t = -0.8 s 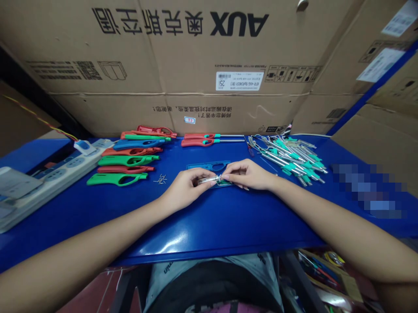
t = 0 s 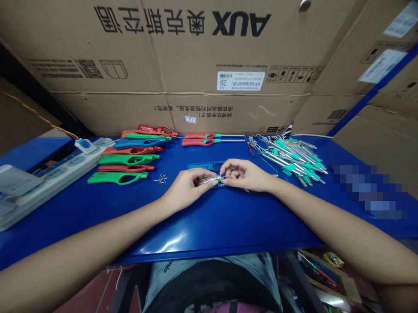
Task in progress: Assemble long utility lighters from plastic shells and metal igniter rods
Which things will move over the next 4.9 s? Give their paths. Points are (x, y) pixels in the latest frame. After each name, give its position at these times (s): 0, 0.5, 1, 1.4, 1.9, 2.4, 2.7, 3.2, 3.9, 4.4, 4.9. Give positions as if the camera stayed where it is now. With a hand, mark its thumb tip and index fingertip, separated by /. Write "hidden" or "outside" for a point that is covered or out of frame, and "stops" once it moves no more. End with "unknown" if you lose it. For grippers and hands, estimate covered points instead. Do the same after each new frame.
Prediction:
left hand: (218, 182)/(218, 180) (218, 181)/(218, 178) (218, 178)/(216, 176) (217, 177)/(216, 175) (218, 181)/(217, 178) (218, 182)/(218, 179) (218, 182)/(218, 179) (218, 181)/(218, 177) (219, 179)/(218, 176) (219, 180)/(218, 177) (216, 178)/(216, 170)
right hand: (223, 183)/(222, 175) (223, 177)/(225, 172) (224, 180)/(224, 178) (223, 179)/(221, 180) (224, 176)/(221, 178) (223, 178)/(222, 181) (221, 178)/(221, 182) (220, 174)/(225, 178) (220, 173)/(224, 179) (219, 174)/(224, 178) (223, 165)/(223, 171)

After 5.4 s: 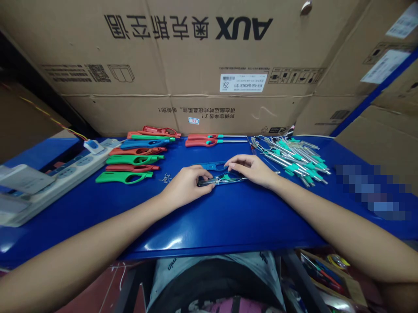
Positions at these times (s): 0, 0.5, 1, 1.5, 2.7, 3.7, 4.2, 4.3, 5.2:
left hand: (214, 185)/(214, 180) (214, 184)/(216, 181) (214, 183)/(214, 182) (213, 182)/(215, 182) (215, 182)/(215, 183) (212, 184)/(213, 181) (221, 194)/(230, 184) (221, 194)/(231, 184) (218, 192)/(227, 183)
right hand: (228, 165)/(225, 167) (226, 177)/(219, 176) (226, 178)/(220, 177) (227, 177)/(220, 177) (228, 179)/(220, 178) (236, 181)/(236, 182) (235, 179)/(235, 180) (234, 178)/(236, 180) (235, 167)/(228, 167)

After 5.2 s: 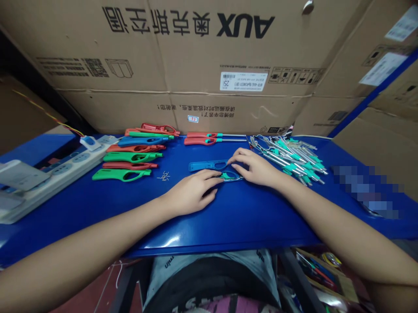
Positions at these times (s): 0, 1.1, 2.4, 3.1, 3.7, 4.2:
blue lighter body with metal igniter rod: (226, 177) (223, 179) (220, 176) (219, 173) (214, 171) (215, 174)
blue plastic shell cover half: (210, 165) (218, 172) (218, 174) (218, 172) (210, 171) (212, 174)
left hand: (216, 191)/(225, 182) (211, 181)/(216, 167) (208, 181)/(210, 174) (213, 178)/(215, 167) (209, 164)/(210, 178) (211, 166)/(213, 180)
right hand: (234, 166)/(226, 166) (230, 177)/(223, 163) (231, 179)/(224, 173) (228, 176)/(227, 172) (235, 167)/(226, 166) (234, 168)/(230, 168)

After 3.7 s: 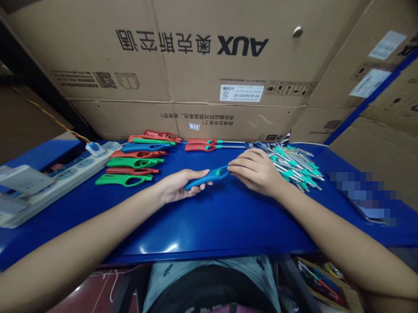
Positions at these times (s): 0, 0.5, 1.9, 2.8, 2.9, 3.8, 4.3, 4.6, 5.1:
blue lighter body with metal igniter rod: (214, 177) (215, 179) (217, 174) (214, 167) (213, 167) (219, 174) (220, 177) (222, 180) (226, 182)
blue plastic shell cover half: (210, 177) (212, 179) (215, 174) (211, 168) (210, 167) (217, 173) (218, 177) (220, 180) (224, 182)
left hand: (210, 170)/(211, 183) (212, 172)/(213, 185) (210, 180)/(210, 175) (205, 173)/(203, 168) (204, 173)/(203, 167) (210, 180)/(211, 171) (213, 185)/(213, 176) (212, 187)/(215, 173) (209, 190)/(217, 179)
right hand: (234, 173)/(225, 172) (234, 174)/(229, 174) (229, 174)/(227, 171) (242, 165)/(239, 153) (245, 163)/(243, 157) (233, 174)/(230, 172) (231, 178)/(232, 179) (241, 178)/(241, 176) (251, 162)/(251, 160)

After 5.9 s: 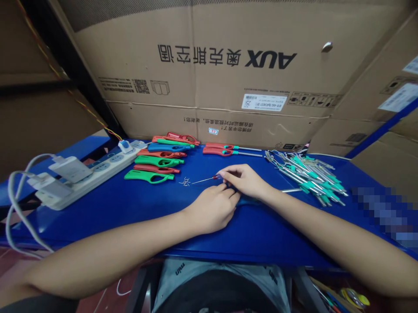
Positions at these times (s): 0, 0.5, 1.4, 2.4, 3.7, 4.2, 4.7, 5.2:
red-handled screwdriver: (216, 177) (210, 177) (254, 160) (254, 159) (259, 162) (257, 163) (246, 171) (245, 171)
small metal screw: hidden hidden (230, 179) (231, 176) (240, 188) (238, 186) (239, 193) hidden
left hand: (236, 206)/(238, 199) (235, 207)/(237, 200) (239, 185)/(235, 174) (235, 179)/(231, 178) (242, 198)/(242, 181) (238, 190)/(238, 188) (239, 196)/(238, 197) (239, 206)/(239, 188)
right hand: (219, 174)/(217, 179) (213, 174)/(211, 178) (260, 144)/(255, 155) (261, 144)/(256, 155) (255, 162)/(260, 143) (254, 161)/(257, 144) (247, 174)/(240, 154) (243, 172)/(241, 153)

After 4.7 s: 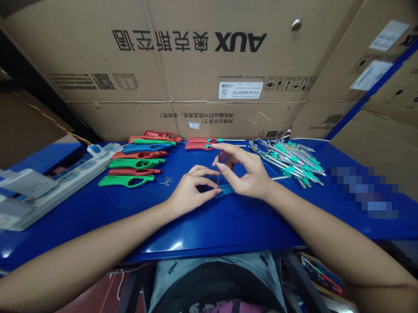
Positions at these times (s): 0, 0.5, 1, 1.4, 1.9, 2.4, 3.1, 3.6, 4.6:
red-handled screwdriver: (221, 164) (221, 165) (218, 166) (219, 165) (218, 169) stops
left hand: (221, 190)/(220, 191) (222, 200)/(222, 182) (221, 199)/(223, 187) (220, 199)/(219, 194) stops
right hand: (222, 167)/(211, 147) (219, 166)/(214, 146) (218, 170)/(211, 151) (220, 166)/(211, 151) (217, 169)/(205, 155) (218, 164)/(203, 155) (216, 171)/(212, 164) (219, 165)/(205, 156) (216, 168)/(208, 165)

